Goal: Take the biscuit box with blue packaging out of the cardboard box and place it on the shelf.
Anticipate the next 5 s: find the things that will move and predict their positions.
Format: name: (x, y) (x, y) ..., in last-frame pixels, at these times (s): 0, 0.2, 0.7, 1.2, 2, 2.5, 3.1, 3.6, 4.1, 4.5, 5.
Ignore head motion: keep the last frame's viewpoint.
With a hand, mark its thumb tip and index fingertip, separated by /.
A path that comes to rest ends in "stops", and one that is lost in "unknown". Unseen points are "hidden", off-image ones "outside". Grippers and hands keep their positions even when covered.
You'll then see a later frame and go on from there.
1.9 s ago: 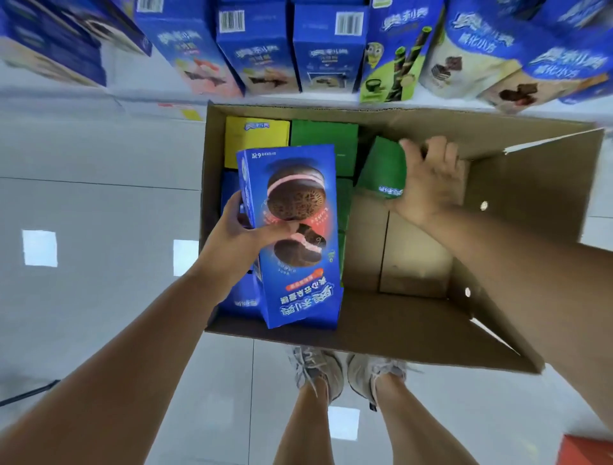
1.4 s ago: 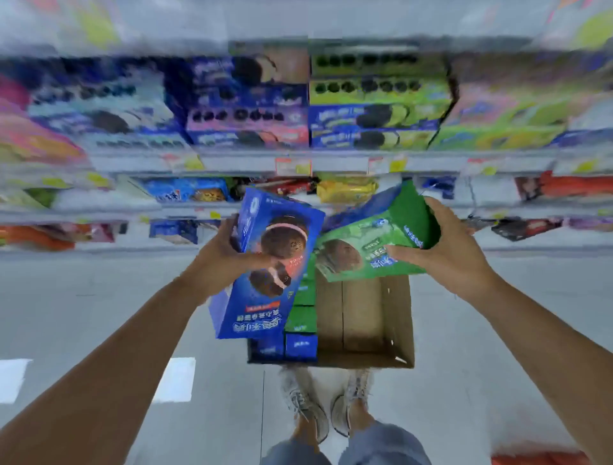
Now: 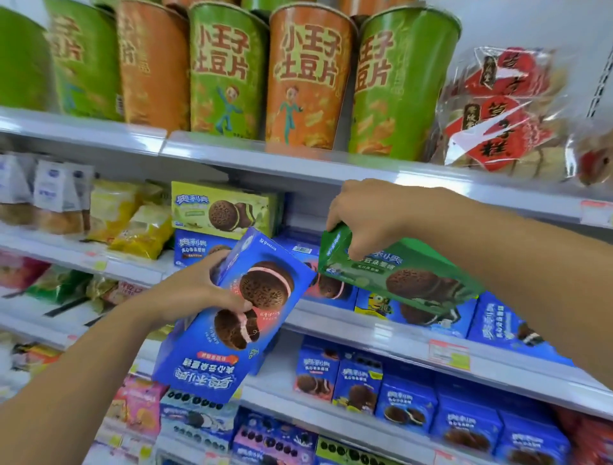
blue Oreo box with pink-filled cakes: (237, 316) (216, 320) (225, 319) (244, 309) (252, 285) (273, 290) (341, 231) (329, 224) (326, 224) (319, 246) (319, 246)
green Oreo cake box: (402, 270) (369, 261) (372, 232) (366, 236) (328, 221) (332, 217) hidden hidden hidden hidden hidden
left hand: (249, 309)/(246, 265) (229, 308)/(228, 262) (235, 310)/(237, 271) (256, 305)/(248, 262) (264, 281)/(257, 242) (285, 289)/(292, 250) (284, 266)/(261, 228) (282, 279)/(259, 254) (282, 279)/(259, 253) (281, 371)/(273, 340) outside
right hand: (352, 253)/(331, 231) (334, 246)/(325, 240) (327, 244)/(314, 225) (331, 240)/(323, 202) (342, 230)/(352, 202) (308, 290)/(309, 225) (362, 238)/(388, 207) (345, 234)/(371, 207) (346, 234)/(383, 206) (339, 350)/(339, 326) outside

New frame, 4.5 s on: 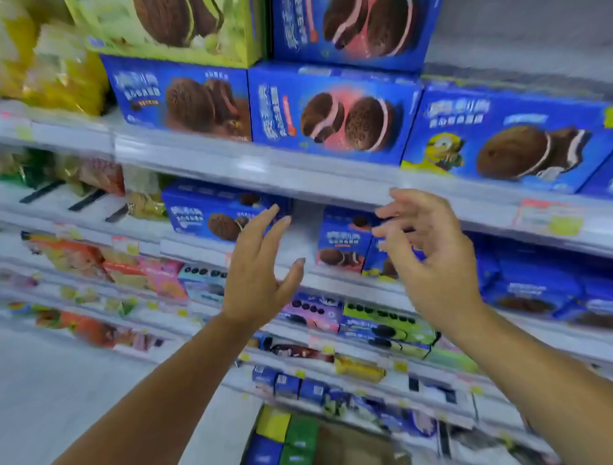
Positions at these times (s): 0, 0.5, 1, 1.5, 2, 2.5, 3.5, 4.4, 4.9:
green Oreo cake box: hidden outside outside outside outside outside (257, 397) (155, 117) (184, 125)
blue Oreo box with white-filled cakes: hidden outside outside outside outside outside (358, 418) outside outside
left hand: (299, 255)/(284, 217) outside outside outside outside/(285, 459) outside (269, 418)/(250, 390) (164, 136)/(145, 116) (180, 132)/(174, 114)
right hand: (388, 228)/(391, 193) outside outside outside (307, 451)/(310, 428) outside (378, 426)/(390, 370) (531, 18)/outside (452, 21)/outside

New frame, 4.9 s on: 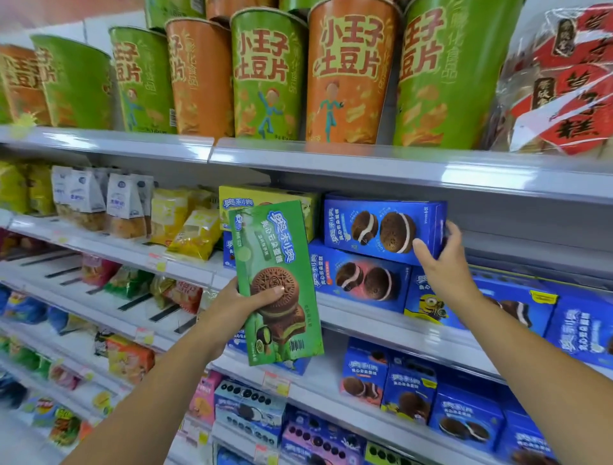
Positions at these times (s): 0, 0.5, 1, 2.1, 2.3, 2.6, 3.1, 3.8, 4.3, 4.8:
green Oreo cake box: (278, 283) (291, 287) (392, 282) (478, 241) (476, 237) (470, 233) (471, 232) hidden hidden hidden
blue Oreo box with white-filled cakes: (383, 230) (366, 227) (394, 226) stops
left hand: (283, 291)/(273, 277) (302, 292)/(284, 281) (394, 296)/(388, 293) (440, 288)/(401, 250) (437, 290)/(403, 251) (435, 291)/(403, 253) (435, 291)/(403, 252) outside outside outside
right hand: (417, 242)/(437, 224) (391, 243)/(421, 207) (415, 334)/(435, 276) (510, 253)/(522, 222) (509, 247)/(521, 217) (500, 242)/(515, 213) (497, 240)/(526, 202) outside outside outside

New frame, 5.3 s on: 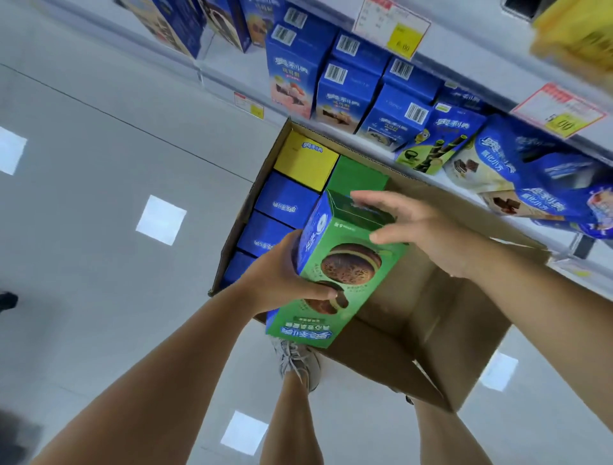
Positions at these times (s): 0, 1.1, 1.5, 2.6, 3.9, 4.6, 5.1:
green Oreo cake box: (335, 271) (289, 286) hidden hidden hidden hidden hidden
green Oreo cake box: (358, 178) (555, 216) hidden hidden hidden hidden hidden
left hand: (335, 300)/(320, 243) (340, 299)/(250, 213) unknown
right hand: (359, 238)/(344, 198) outside unknown

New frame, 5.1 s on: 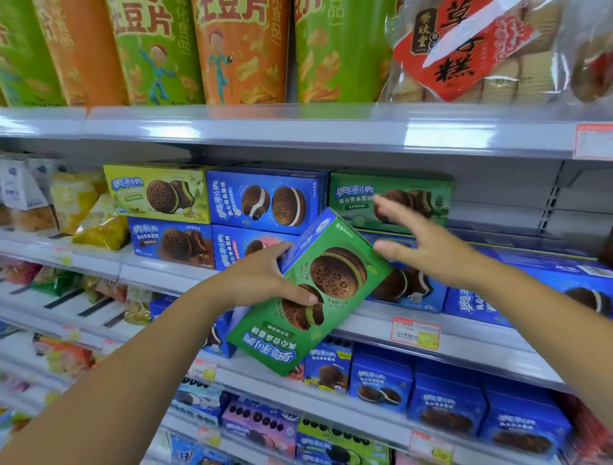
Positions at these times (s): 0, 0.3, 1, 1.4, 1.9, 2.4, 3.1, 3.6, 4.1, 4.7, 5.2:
green Oreo cake box: (308, 292) (372, 266) (420, 212) (390, 212) stops
left hand: (317, 298)/(310, 249) (368, 277)/(357, 212) (333, 249)/(306, 209) (339, 255)/(312, 215) (327, 274)/(309, 241) outside outside outside outside outside outside
right hand: (373, 247)/(373, 193) (416, 277)/(434, 197) (462, 229)/(495, 197) (419, 226)/(451, 205) (438, 244)/(485, 216) outside outside outside outside outside outside

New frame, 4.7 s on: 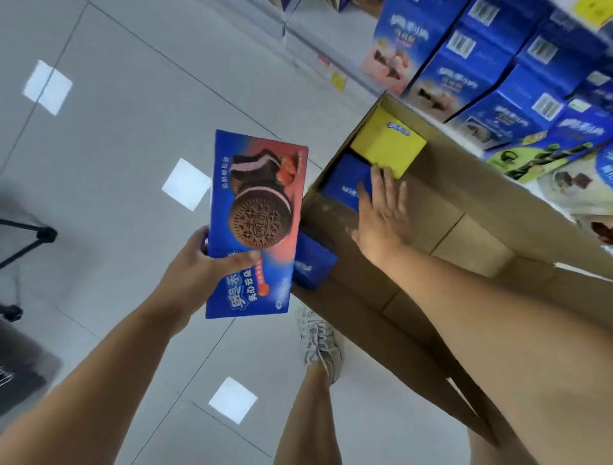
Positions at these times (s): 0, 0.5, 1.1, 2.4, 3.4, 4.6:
blue strawberry Oreo box: (257, 224) (285, 207) hidden hidden hidden hidden
blue strawberry Oreo box: (347, 180) (384, 220) hidden hidden hidden hidden
left hand: (258, 257)/(239, 233) (284, 246)/(255, 215) unknown
right hand: (352, 223)/(364, 180) (392, 238)/(426, 181) unknown

